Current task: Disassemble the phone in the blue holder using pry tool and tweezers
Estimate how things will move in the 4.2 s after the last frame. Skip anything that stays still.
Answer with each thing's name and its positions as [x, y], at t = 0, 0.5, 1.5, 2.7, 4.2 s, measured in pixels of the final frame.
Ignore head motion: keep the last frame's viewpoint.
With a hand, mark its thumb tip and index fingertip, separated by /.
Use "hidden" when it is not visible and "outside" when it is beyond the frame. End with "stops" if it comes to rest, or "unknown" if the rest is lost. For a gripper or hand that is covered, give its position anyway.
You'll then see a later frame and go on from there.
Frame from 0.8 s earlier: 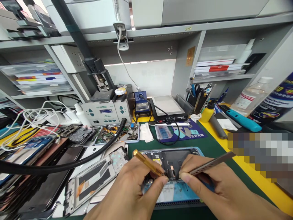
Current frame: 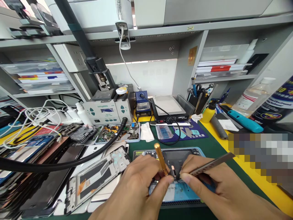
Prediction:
gold-handled pry tool: [162, 161] [166, 159] [156, 155] [156, 154] [153, 151]
metal tweezers: [205, 167] [204, 167] [179, 186] [178, 185] [170, 185]
left hand: [168, 175]/[170, 180] [169, 175]/[173, 178] [166, 171]/[166, 181] [166, 170]/[166, 180] [163, 170]/[165, 178]
right hand: [184, 176]/[185, 187] [183, 174]/[184, 187] [186, 184]/[181, 190] [184, 185]/[182, 190] [178, 184]/[176, 188]

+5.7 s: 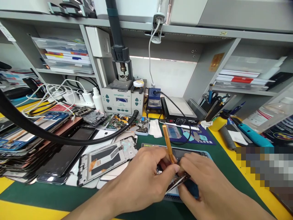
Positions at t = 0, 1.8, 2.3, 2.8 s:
gold-handled pry tool: [169, 147] [168, 150] [170, 153] [173, 153]
metal tweezers: [178, 183] hidden hidden [183, 185]
left hand: [177, 164]/[177, 176] [177, 164]/[182, 163] [179, 166]/[187, 162] [180, 166]/[185, 170]

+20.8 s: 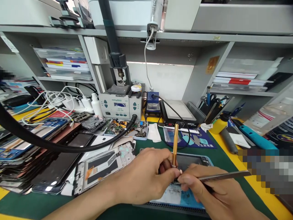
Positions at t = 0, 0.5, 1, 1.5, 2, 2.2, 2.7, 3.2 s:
metal tweezers: [213, 178] [213, 176] [215, 172] stops
right hand: [182, 174]/[184, 192] [185, 171]/[189, 194] [191, 168]/[195, 193] [189, 167]/[196, 195] [188, 167]/[195, 195] [187, 167]/[194, 194] [188, 169]/[192, 193] [189, 169]/[190, 191]

